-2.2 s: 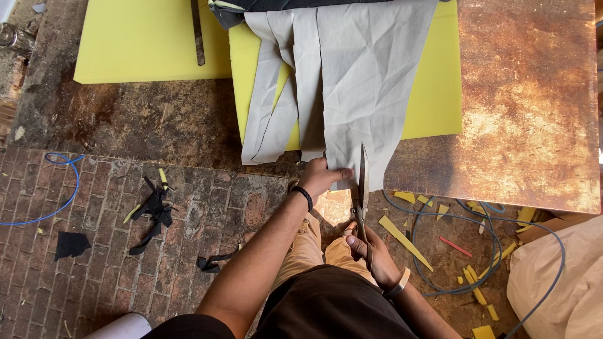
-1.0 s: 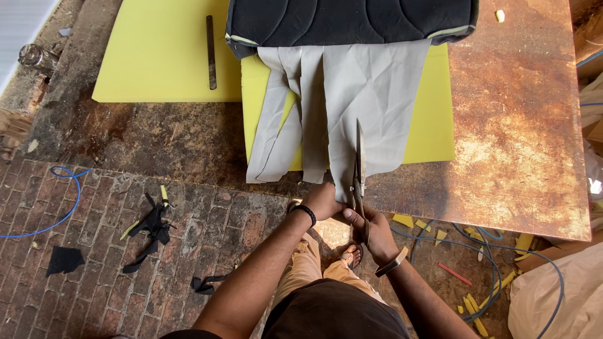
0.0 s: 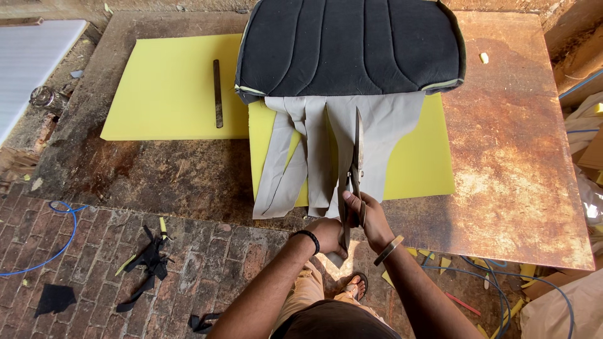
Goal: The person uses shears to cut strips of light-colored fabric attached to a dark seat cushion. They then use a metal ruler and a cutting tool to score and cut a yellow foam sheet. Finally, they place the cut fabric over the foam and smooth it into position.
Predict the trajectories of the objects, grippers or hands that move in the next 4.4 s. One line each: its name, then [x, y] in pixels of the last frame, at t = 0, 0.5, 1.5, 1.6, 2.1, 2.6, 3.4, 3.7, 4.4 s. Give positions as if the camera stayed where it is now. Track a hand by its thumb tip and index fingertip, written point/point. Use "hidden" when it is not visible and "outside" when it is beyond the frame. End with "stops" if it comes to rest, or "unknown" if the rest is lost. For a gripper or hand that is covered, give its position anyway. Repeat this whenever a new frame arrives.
large metal shears: [355, 174] [355, 171] [352, 171] [351, 171] [353, 167] [353, 170] [383, 212] [395, 240] [400, 286]
black seat cover with grey fabric strips: [344, 80] [343, 81] [347, 84] [347, 84] [348, 82] [349, 84] [348, 90] [349, 98] [339, 120]
left hand: [344, 259]/[341, 248] [340, 153]/[329, 137] [343, 154]/[344, 150] [343, 153]/[344, 150] [345, 156]/[345, 154] [343, 158]/[344, 155] [362, 187]/[353, 163] [356, 183]/[338, 167] [360, 233]/[359, 229]
right hand: [344, 194]/[345, 209] [347, 190]/[350, 207] [338, 194]/[342, 210] [340, 192]/[344, 209] [339, 188]/[342, 203] [338, 191]/[343, 208] [368, 235]/[371, 250] [382, 263]/[384, 275] [395, 318]/[393, 322]

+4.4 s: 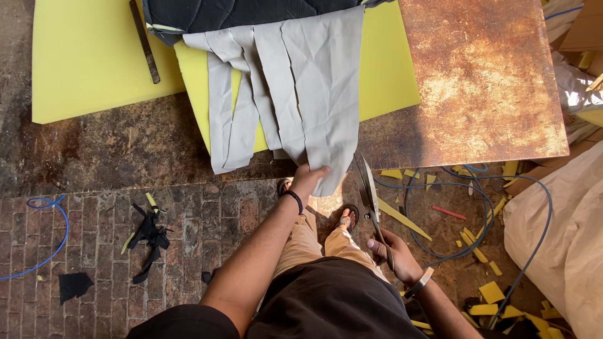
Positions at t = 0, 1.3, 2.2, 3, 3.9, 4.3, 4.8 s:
large metal shears: [373, 211] [348, 210] [345, 179] [330, 140] [329, 123] [326, 120] [328, 128]
black seat cover with grey fabric strips: [278, 45] [275, 54] [288, 41] [283, 23] [279, 19] [279, 20] [284, 21]
left hand: [328, 168]/[328, 165] [334, 180]/[331, 179] [336, 203]/[321, 201] [333, 213]/[327, 206] [322, 111]/[324, 111] [321, 116]/[319, 114] [319, 118]/[316, 116]
right hand: [369, 241]/[371, 246] [337, 239]/[345, 249] [338, 206]/[338, 211] [321, 171]/[322, 180] [312, 154]/[322, 165] [313, 145]/[320, 160] [314, 156]/[324, 171]

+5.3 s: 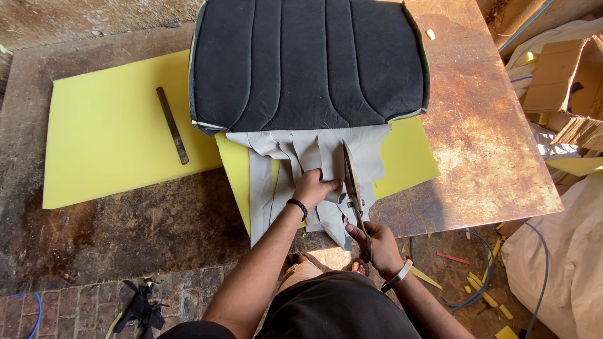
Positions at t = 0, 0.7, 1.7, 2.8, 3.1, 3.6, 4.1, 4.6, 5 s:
large metal shears: [355, 200] [354, 199] [396, 246] [389, 323] [382, 311] [383, 304] [388, 288] [387, 267] [385, 251]
black seat cover with grey fabric strips: [308, 98] [310, 100] [303, 116] [302, 142] [305, 147] [310, 153] [312, 146] [314, 140] [311, 132]
left hand: [340, 183]/[332, 179] [341, 186]/[334, 182] [360, 191]/[347, 174] [362, 262]/[360, 260] [366, 266]/[364, 263] [369, 278]/[370, 271] [372, 280]/[367, 278] [370, 283]/[360, 282] [369, 287]/[366, 278]
right hand: [349, 228]/[355, 241] [345, 225]/[354, 241] [393, 275]/[401, 288] outside outside [380, 337]/outside [386, 323]/[387, 329] [386, 300]/[382, 300] [381, 285]/[378, 286]

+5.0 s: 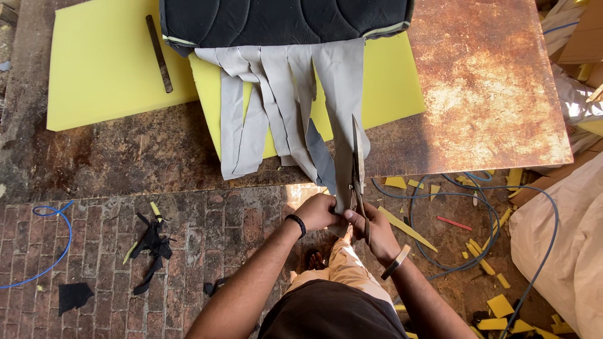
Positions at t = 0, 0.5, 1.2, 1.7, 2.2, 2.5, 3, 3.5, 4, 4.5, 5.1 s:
large metal shears: [357, 181] [353, 177] [348, 161] [351, 145] [344, 131] [345, 133] [345, 143] [344, 138] [342, 135] [349, 144] [433, 151]
black seat cover with grey fabric strips: [285, 49] [286, 42] [288, 42] [290, 42] [290, 38] [293, 37] [294, 39] [294, 38] [293, 40] [302, 38] [301, 41]
left hand: [342, 221]/[342, 214] [337, 153]/[328, 139] [338, 144]/[335, 147] [337, 150]/[330, 152] [331, 153]/[327, 152] [330, 153]/[322, 153] [331, 156]/[322, 154] [330, 154]/[323, 153] [329, 160]/[323, 158] [326, 165]/[321, 160] [317, 137]/[317, 133]
right hand: [347, 211]/[347, 216] [346, 208]/[350, 221] [334, 190]/[339, 200] [335, 178]/[341, 187] [328, 161]/[330, 165] [329, 161]/[331, 172] [331, 172]/[335, 185] [330, 168]/[333, 179] [330, 162]/[334, 175] [338, 169]/[338, 180] [411, 176]/[416, 190]

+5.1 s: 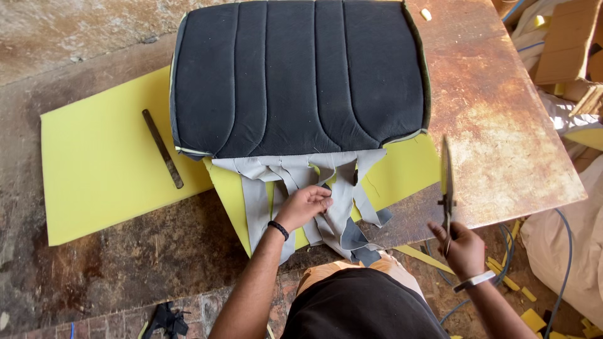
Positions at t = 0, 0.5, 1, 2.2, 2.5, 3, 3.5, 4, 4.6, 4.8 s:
large metal shears: [448, 200] [447, 170] [454, 157] stops
black seat cover with grey fabric strips: [300, 111] [297, 128] [297, 132] [443, 279] [450, 302] [390, 310] [361, 206] [334, 195] [335, 202] [340, 197]
left hand: [330, 202]/[327, 195] [233, 167]/[235, 176] [225, 152]/[216, 150] outside/[292, 315] outside outside/[159, 338] [235, 215]/[225, 205] [229, 183]/[218, 181] [237, 183]/[225, 180] [237, 183]/[226, 177]
right hand: [431, 227]/[436, 239] [442, 187]/[446, 191] [392, 147]/[410, 101] [526, 217]/[530, 183] [523, 233]/[524, 193] [499, 134]/[498, 106] [425, 106]/[424, 98] [381, 112]/[379, 104] [390, 116]/[391, 106] [400, 112]/[398, 99]

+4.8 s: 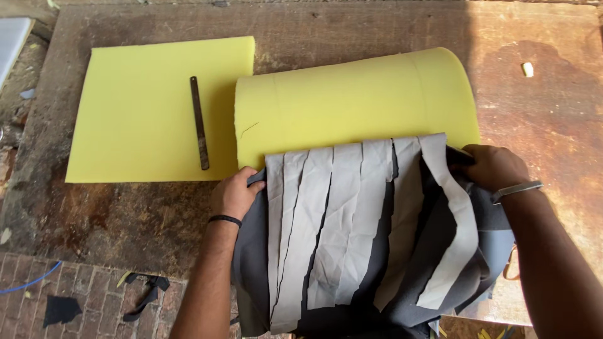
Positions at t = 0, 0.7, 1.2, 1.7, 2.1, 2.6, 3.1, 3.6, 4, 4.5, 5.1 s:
black seat cover with grey fabric strips: [363, 235] [368, 238] [366, 236] [368, 236] [367, 236] [365, 235] [367, 238] [367, 244] [351, 242] stops
left hand: [262, 184]/[252, 172] [262, 189]/[259, 185] [254, 191]/[244, 180] [268, 184]/[266, 175] [270, 194]/[267, 203] [297, 201]/[304, 206] [295, 213]/[303, 221] [290, 208]/[298, 211] [363, 176]/[351, 139] [389, 176]/[391, 180] [357, 182]/[343, 152]
right hand: [459, 168]/[461, 151] [341, 195]/[332, 192] [324, 180]/[322, 173] [323, 191]/[318, 184] [323, 191]/[321, 185] [336, 192]/[329, 169] [334, 199]/[326, 184] [460, 170]/[477, 156] [442, 188]/[448, 187] [448, 194]/[451, 190] [450, 180]/[472, 170]

